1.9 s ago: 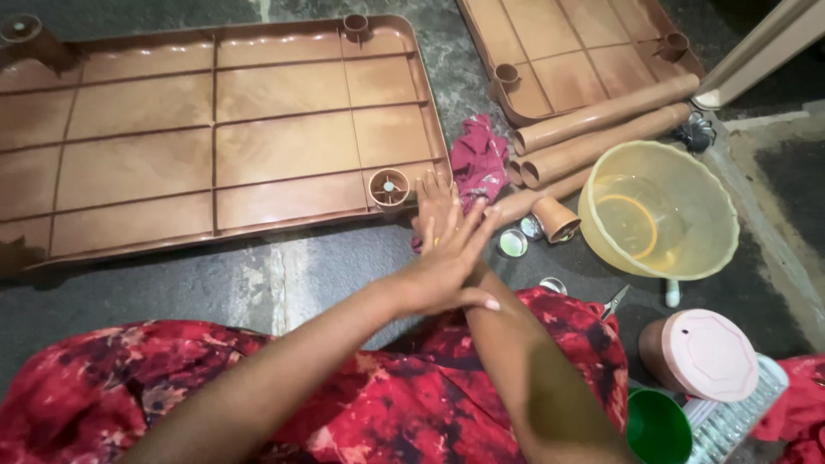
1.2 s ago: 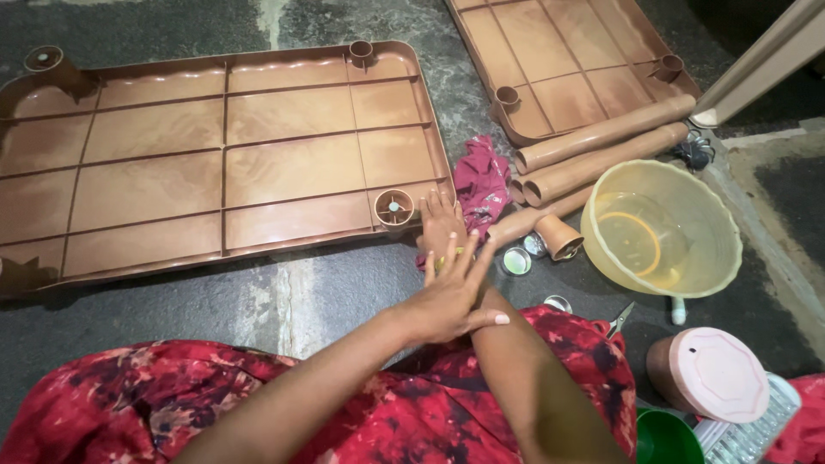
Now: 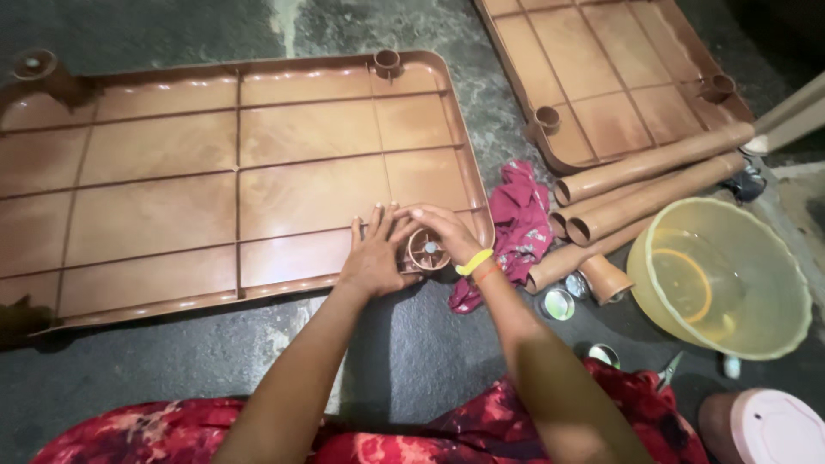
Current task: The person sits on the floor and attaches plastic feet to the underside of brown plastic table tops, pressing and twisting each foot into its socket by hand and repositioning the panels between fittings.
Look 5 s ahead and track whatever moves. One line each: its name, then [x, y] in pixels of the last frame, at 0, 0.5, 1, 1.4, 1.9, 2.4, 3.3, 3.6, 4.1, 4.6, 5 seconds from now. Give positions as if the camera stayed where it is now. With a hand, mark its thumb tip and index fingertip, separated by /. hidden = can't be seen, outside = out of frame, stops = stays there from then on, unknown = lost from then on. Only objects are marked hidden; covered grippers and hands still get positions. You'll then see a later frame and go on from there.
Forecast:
brown plastic foot: [428, 250] [422, 252] [421, 247] [419, 250] [409, 249] [423, 249] stops
left hand: [420, 282]/[405, 217] [419, 281]/[402, 213] [419, 282]/[400, 220] [421, 284]/[410, 210] [414, 279]/[404, 213] [384, 304]/[381, 260] [368, 393]/[365, 334] [379, 333]/[366, 306] [416, 256]/[407, 242] [396, 237]/[396, 237] [410, 285]/[404, 249]
right hand: [422, 212]/[402, 218] [421, 201]/[412, 216] [407, 208]/[394, 230] [420, 204]/[409, 220] [418, 225]/[418, 225] [356, 339]/[363, 301] [296, 406]/[309, 380] [432, 328]/[446, 297] [420, 286]/[449, 237] [417, 283]/[445, 239] [413, 283]/[445, 230]

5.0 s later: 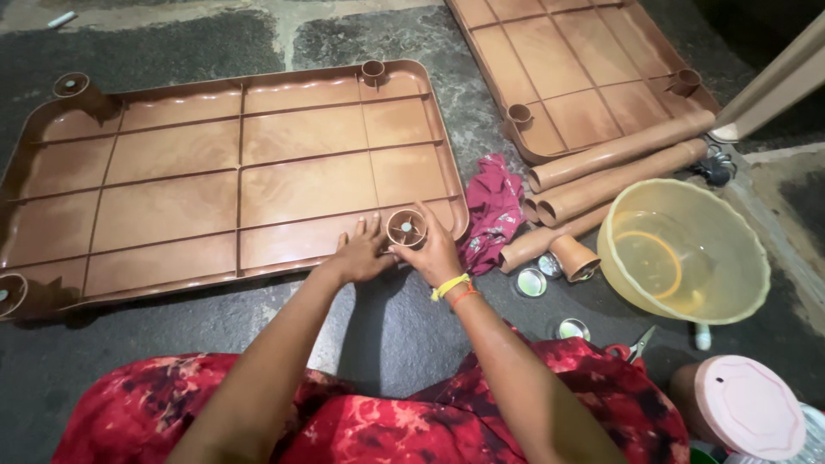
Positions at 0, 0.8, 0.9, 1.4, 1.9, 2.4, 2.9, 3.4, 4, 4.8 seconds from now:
brown plastic foot: [406, 228] [405, 227] [404, 227] [408, 229] [407, 227] [409, 223] [405, 222] [393, 224] [388, 225] [395, 230]
left hand: [394, 257]/[389, 226] [427, 251]/[378, 203] [432, 234]/[374, 200] [423, 242]/[408, 214] [431, 225]/[393, 204] [425, 233]/[412, 207] [425, 224]/[405, 207] [419, 225]/[388, 207] [410, 249]/[396, 203] [381, 250]/[386, 211]
right hand: [390, 247]/[417, 200] [429, 257]/[443, 216] [433, 249]/[440, 216] [428, 257]/[439, 216] [440, 241]/[439, 215] [424, 252]/[441, 218] [438, 244]/[440, 216] [421, 248]/[433, 216] [413, 249]/[433, 215] [383, 239]/[404, 204]

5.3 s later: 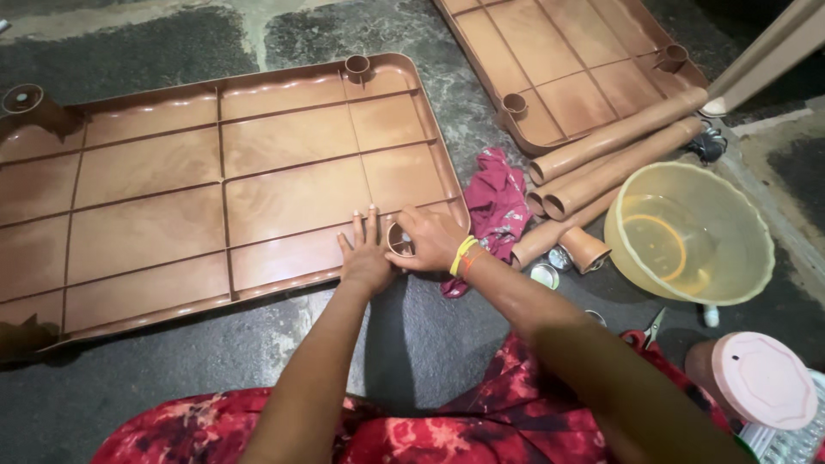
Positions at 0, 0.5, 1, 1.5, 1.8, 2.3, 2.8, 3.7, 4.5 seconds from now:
left hand: [402, 265]/[390, 215] [394, 258]/[389, 215] [404, 262]/[387, 219] [402, 263]/[388, 218] [401, 263]/[391, 217] [391, 254]/[389, 215] [400, 261]/[390, 217] [395, 262]/[385, 226] [435, 233]/[384, 203]
right hand: [389, 259]/[397, 223] [383, 244]/[406, 224] [399, 265]/[400, 241] [393, 262]/[391, 236] [388, 264]/[398, 208] [384, 246]/[417, 217] [394, 261]/[400, 221] [393, 254]/[413, 218] [432, 248]/[436, 219]

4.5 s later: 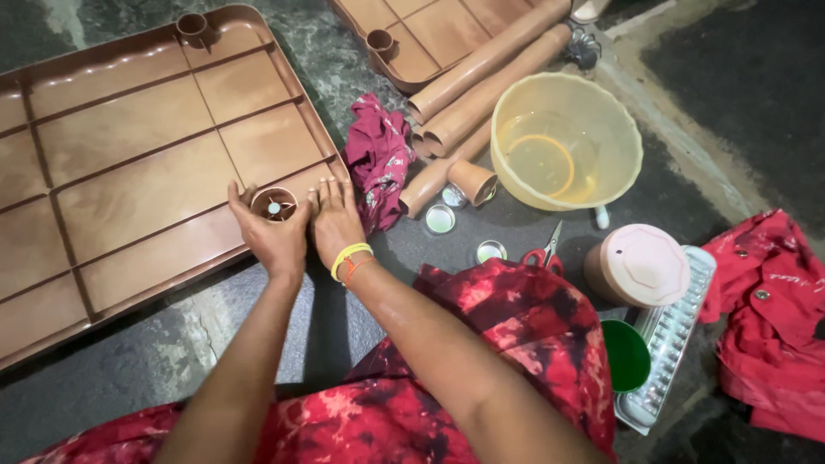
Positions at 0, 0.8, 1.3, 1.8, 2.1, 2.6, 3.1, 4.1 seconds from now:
left hand: [307, 200]/[240, 180] [304, 202]/[259, 194] [301, 215]/[275, 190] [300, 209]/[263, 200] [297, 217]/[266, 197] [279, 247]/[262, 217] [273, 245]/[262, 219] [285, 239]/[275, 215]
right hand: [318, 217]/[315, 185] [322, 217]/[317, 194] [319, 215]/[315, 196] [316, 216]/[313, 196] [317, 222]/[310, 197] [287, 242]/[280, 181] [272, 236]/[283, 187] [265, 223]/[286, 197]

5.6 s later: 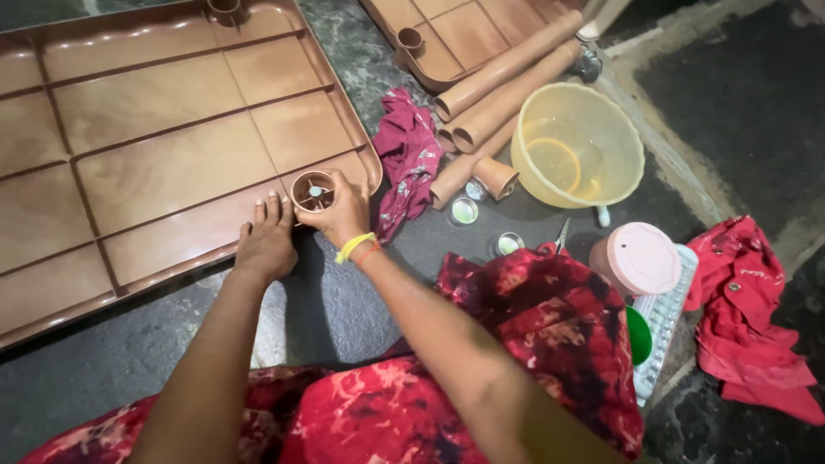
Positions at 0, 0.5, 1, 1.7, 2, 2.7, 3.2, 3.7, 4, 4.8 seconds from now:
brown plastic foot: [313, 192] [320, 195] [317, 192] [318, 195] [311, 196] [302, 194] [299, 204] [309, 194] stops
left hand: [285, 247]/[286, 199] [281, 248]/[286, 199] [286, 252]/[286, 201] [285, 250]/[287, 200] [286, 249]/[285, 199] [288, 248]/[288, 200] [292, 247]/[280, 198] [340, 195]/[307, 186] [339, 198]/[317, 181] [340, 204]/[315, 179]
right hand: [296, 212]/[317, 179] [300, 218]/[321, 178] [299, 215]/[318, 185] [306, 217]/[313, 182] [290, 208]/[318, 177] [307, 220]/[318, 180] [310, 223]/[329, 180] [349, 219]/[344, 191] stops

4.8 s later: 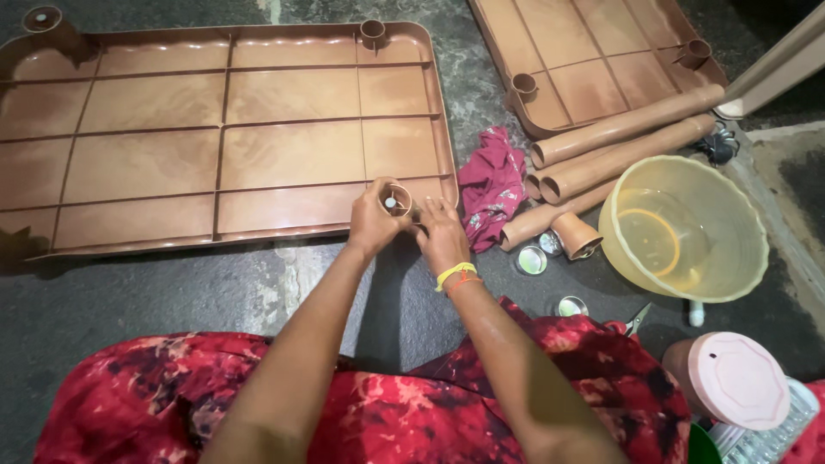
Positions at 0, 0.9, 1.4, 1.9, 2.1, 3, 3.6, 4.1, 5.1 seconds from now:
brown plastic table top: [223, 126] [217, 128] [206, 130] [226, 66] [248, 66] [225, 60] [259, 74] [266, 77] [266, 77]
brown plastic foot: [393, 201] [380, 211] [340, 229] [222, 245] [182, 252] [68, 219] stops
brown plastic foot: [576, 235] [576, 235] [576, 235] [576, 235] [576, 235] [576, 235] [576, 235] [575, 219] [462, 181]
left hand: [414, 216]/[399, 189] [406, 215]/[379, 189] [380, 243]/[368, 209] [307, 252]/[305, 211] [271, 254]/[282, 213] [341, 251]/[330, 211] [330, 255]/[301, 219] [599, 401]/[625, 358] [525, 384]/[525, 349]
right hand: [416, 230]/[419, 210] [418, 218]/[430, 196] [432, 165]/[421, 173] [432, 196]/[432, 199] [410, 231]/[410, 228] [374, 232]/[384, 206] [363, 259]/[385, 255] [558, 222]/[575, 215] [466, 179]/[495, 158]

